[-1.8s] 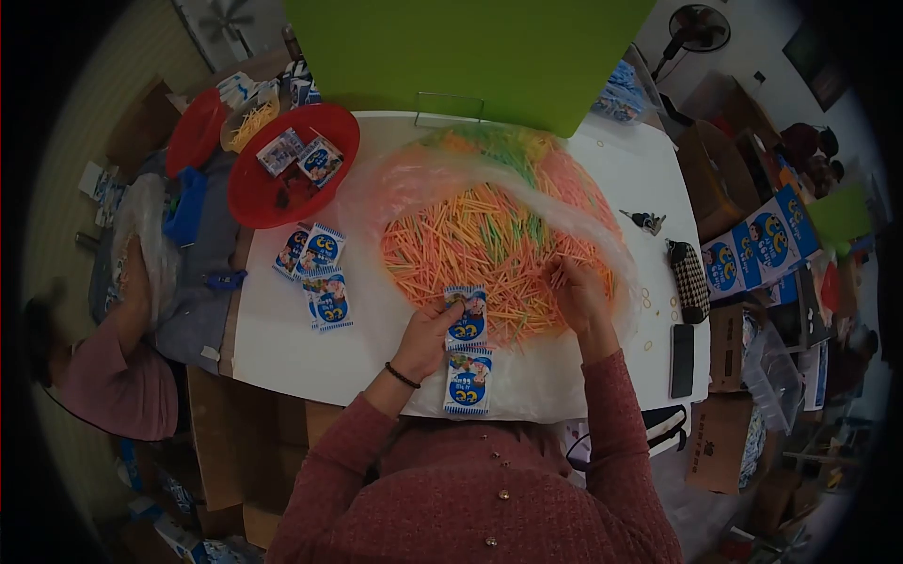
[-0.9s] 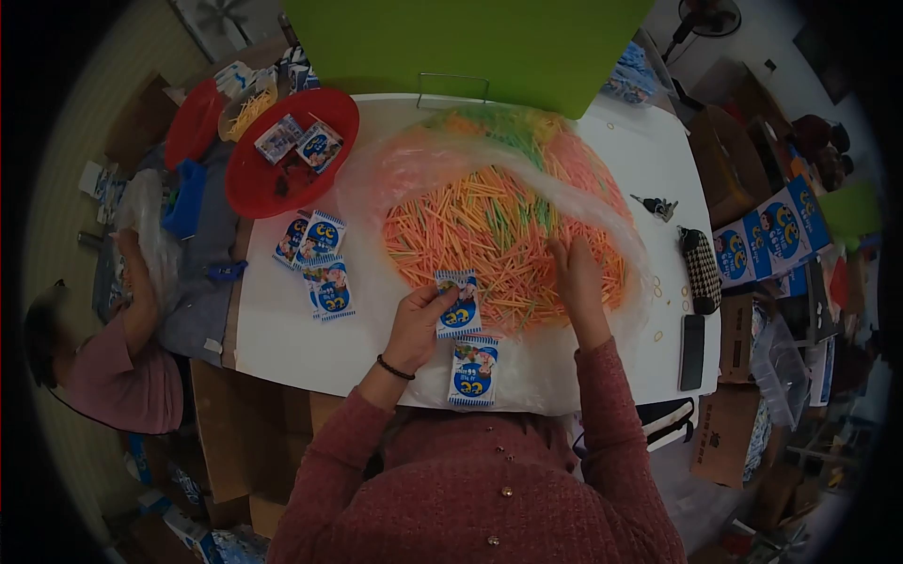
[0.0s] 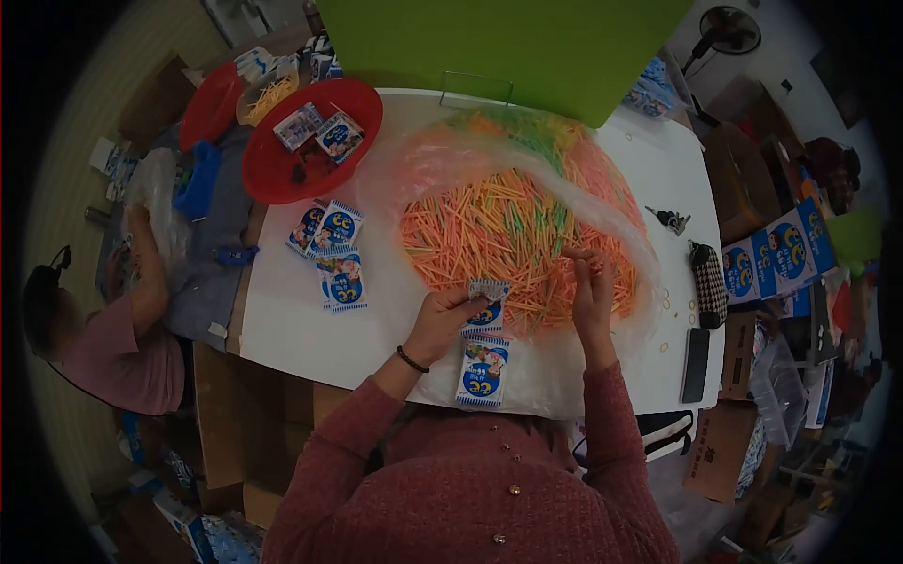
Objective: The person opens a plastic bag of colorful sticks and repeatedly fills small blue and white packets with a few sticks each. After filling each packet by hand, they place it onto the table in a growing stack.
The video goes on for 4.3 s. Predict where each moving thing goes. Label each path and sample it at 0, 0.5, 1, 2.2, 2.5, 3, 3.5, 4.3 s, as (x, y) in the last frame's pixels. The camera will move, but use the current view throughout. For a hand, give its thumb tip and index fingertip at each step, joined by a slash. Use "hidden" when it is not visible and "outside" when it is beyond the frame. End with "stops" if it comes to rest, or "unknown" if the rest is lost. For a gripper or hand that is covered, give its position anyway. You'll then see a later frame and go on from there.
blue and white packet: (487, 306) (494, 312) (498, 315) (345, 277) (344, 286) stops
blue and white packet: (484, 371) (484, 371) (484, 371) (484, 371) (484, 370) (469, 355) (464, 309) (505, 278)
small bunch of colorful sticks: (580, 254) (530, 286) (524, 282) hidden hidden hidden hidden hidden
small bunch of colorful sticks: hidden hidden hidden hidden hidden (556, 298) (580, 285) (594, 262)
left hand: (480, 301)/(491, 290) (490, 307)/(502, 294) (501, 306)/(514, 290) (367, 281)/(348, 266) (484, 377)/(457, 365) (470, 359)/(456, 358) (449, 303)/(461, 294) (502, 271)/(496, 262)
right hand: (580, 260)/(575, 253) (531, 277)/(529, 274) (516, 289)/(507, 284) (572, 313)/(574, 303) (531, 328)/(527, 307) (554, 306)/(552, 290) (577, 281)/(572, 278) (597, 251)/(590, 259)

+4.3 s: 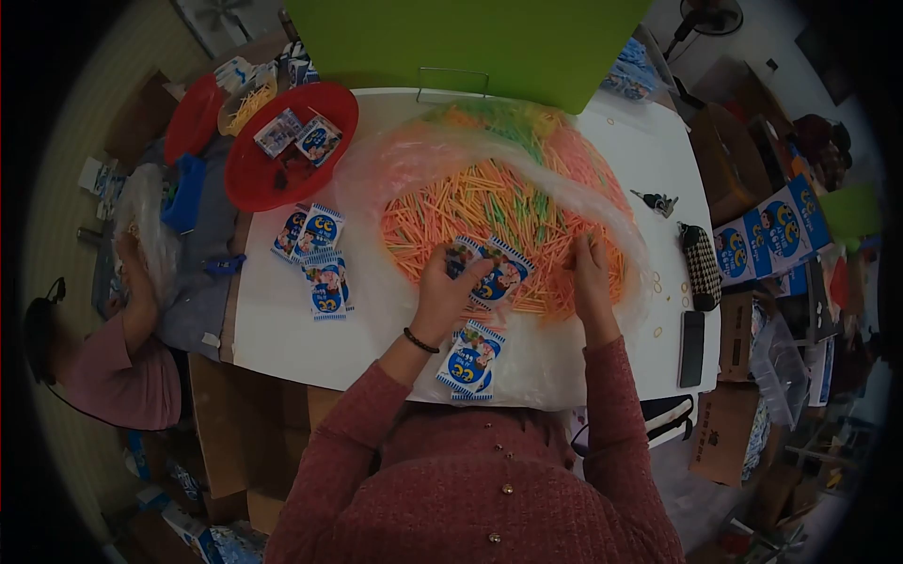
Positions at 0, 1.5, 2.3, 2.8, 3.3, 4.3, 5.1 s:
blue and white packet: (487, 269) (469, 282) (490, 280) (495, 252) (488, 254) (484, 276) (487, 276)
small bunch of colorful sticks: (578, 248) (556, 238) (506, 260) (513, 232) hidden hidden hidden
left hand: (483, 263)/(477, 253) (464, 278)/(475, 270) (483, 288)/(496, 278) (488, 262)/(502, 243) (491, 265)/(492, 244) (493, 283)/(488, 269) (491, 284)/(488, 268)
right hand: (581, 237)/(574, 245) (555, 239)/(543, 243) (510, 265)/(496, 268) (516, 253)/(505, 226) (557, 271)/(542, 257) (546, 257)/(545, 253) (525, 258)/(527, 247)

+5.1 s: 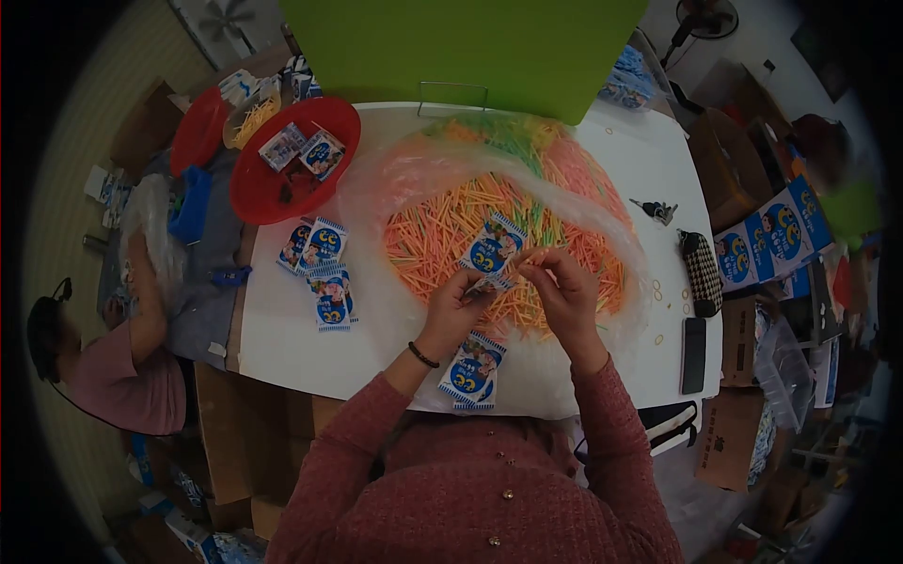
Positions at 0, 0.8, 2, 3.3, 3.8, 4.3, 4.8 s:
blue and white packet: (487, 288) (489, 283) (325, 281) (336, 313) stops
blue and white packet: (492, 247) (492, 247) (492, 247) (473, 270) (490, 292) (491, 298) (498, 302)
small bunch of colorful sticks: (536, 261) (506, 262) hidden hidden hidden hidden hidden
small bunch of colorful sticks: hidden hidden hidden (579, 270) (604, 254) (569, 262) (562, 269)
left hand: (492, 296)/(489, 280) (501, 290)/(503, 272) (338, 284)/(318, 266) (465, 271)/(471, 259) (477, 285)/(490, 284) (478, 292)/(492, 290) (488, 306)/(500, 297)
right hand: (523, 270)/(525, 259) (504, 282)/(508, 266) (564, 294)/(563, 281) (565, 284)/(573, 264) (604, 257)/(594, 251) (575, 257)/(568, 248) (553, 265)/(544, 263)

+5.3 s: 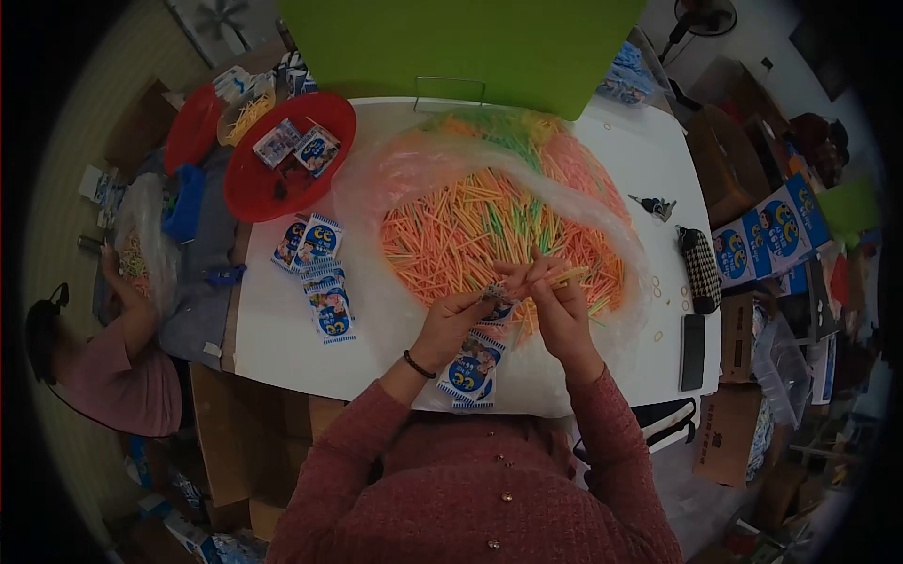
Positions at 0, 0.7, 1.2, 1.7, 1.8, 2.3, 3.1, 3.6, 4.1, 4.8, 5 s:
blue and white packet: (497, 303) (507, 308) (502, 301) (499, 286) (497, 278) (483, 268) (497, 298) (489, 303) (498, 284) (474, 275) (480, 280)
small bunch of colorful sticks: (553, 279) (537, 270) (563, 272) (515, 266) hidden hidden hidden hidden hidden hidden hidden
small bunch of colorful sticks: hidden hidden hidden hidden hidden hidden (558, 279) (512, 289) (508, 272) (492, 268) (493, 269)
left hand: (487, 305)/(500, 295) (503, 292)/(516, 278) (497, 307)/(510, 298) (498, 290)/(512, 273) (497, 279)/(511, 261) (494, 274)/(495, 262) (505, 310)/(513, 292) (509, 313)/(514, 291) (502, 299)/(501, 260) (485, 289)/(489, 264) (486, 289)/(497, 270)
right hand: (535, 281)/(529, 282) (527, 271)/(522, 269) (545, 273)/(540, 275) (509, 287)/(500, 252) (520, 283)/(514, 240) (555, 281)/(565, 274) (560, 279)/(555, 271) (508, 312)/(503, 288) (516, 286)/(521, 278) (498, 281)/(497, 268) (497, 279)/(495, 251)

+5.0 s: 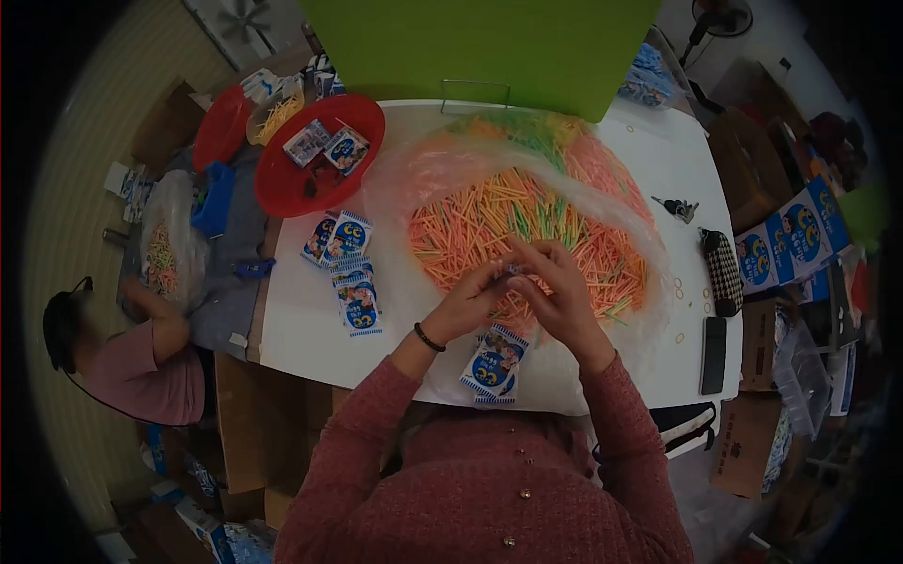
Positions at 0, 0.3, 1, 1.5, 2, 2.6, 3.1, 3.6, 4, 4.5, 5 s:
blue and white packet: (505, 275) (501, 282) (514, 279) (502, 289) (506, 282) (454, 312) (358, 299) (359, 310) stops
blue and white packet: (494, 361) (494, 361) (494, 361) (494, 361) (494, 361) (494, 361) (494, 361) (494, 355) (490, 342) (465, 310) (480, 291)
small bunch of colorful sticks: hidden hidden hidden hidden hidden hidden hidden hidden hidden (575, 269) (599, 263)
left hand: (511, 284)/(522, 266) (512, 291)/(522, 273) (512, 299)/(511, 247) (506, 298)/(509, 282) (508, 301)/(513, 276) (441, 314)/(440, 293) (380, 295)/(362, 290) (486, 347)/(468, 344) (480, 342)/(468, 341) (464, 314)/(468, 298) (464, 284)/(481, 280)
right hand: (521, 272)/(519, 245) (523, 272)/(519, 257) (533, 278)/(533, 266) (529, 282)/(528, 255) (524, 292)/(520, 268) (491, 313)/(488, 295) (629, 300)/(625, 292) (535, 299)/(542, 257) (551, 289)/(549, 276) (566, 273)/(568, 265) (607, 247)/(599, 244)

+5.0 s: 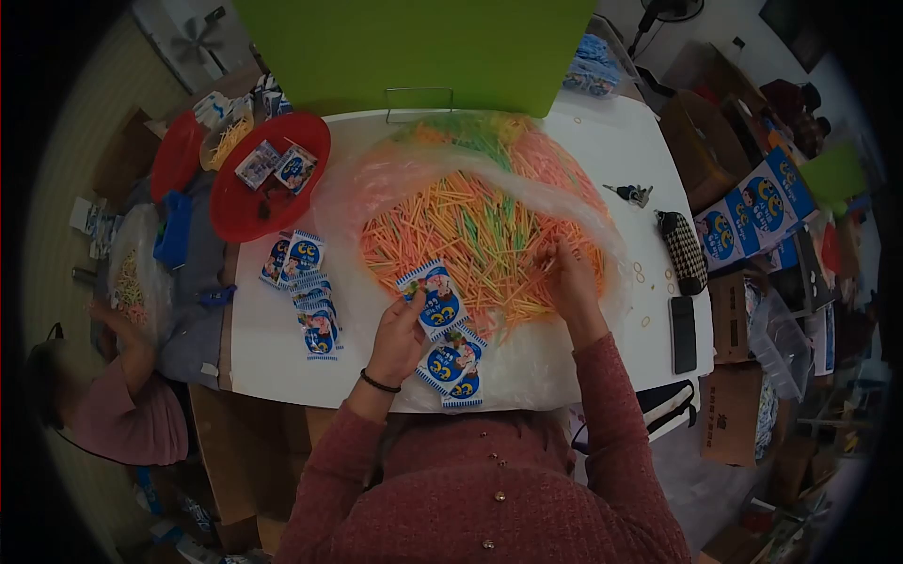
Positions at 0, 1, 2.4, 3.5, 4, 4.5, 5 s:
blue and white packet: (433, 298) (441, 298) (466, 312) (471, 284) (468, 304) (319, 327) (325, 332)
small bunch of colorful sticks: (552, 257) (535, 283) (490, 286) (494, 276) hidden hidden hidden
left hand: (417, 292)/(433, 286) (428, 290)/(446, 286) (467, 323)/(477, 309) (466, 294)/(474, 263) (465, 305)/(470, 289) (306, 317)/(299, 302) (450, 355)/(432, 333)
right hand: (559, 240)/(550, 238) (524, 279)/(548, 279) (487, 283)/(476, 295) (495, 291)/(495, 269) (484, 287)/(484, 280) (619, 262)/(601, 269) (532, 302)/(534, 292)

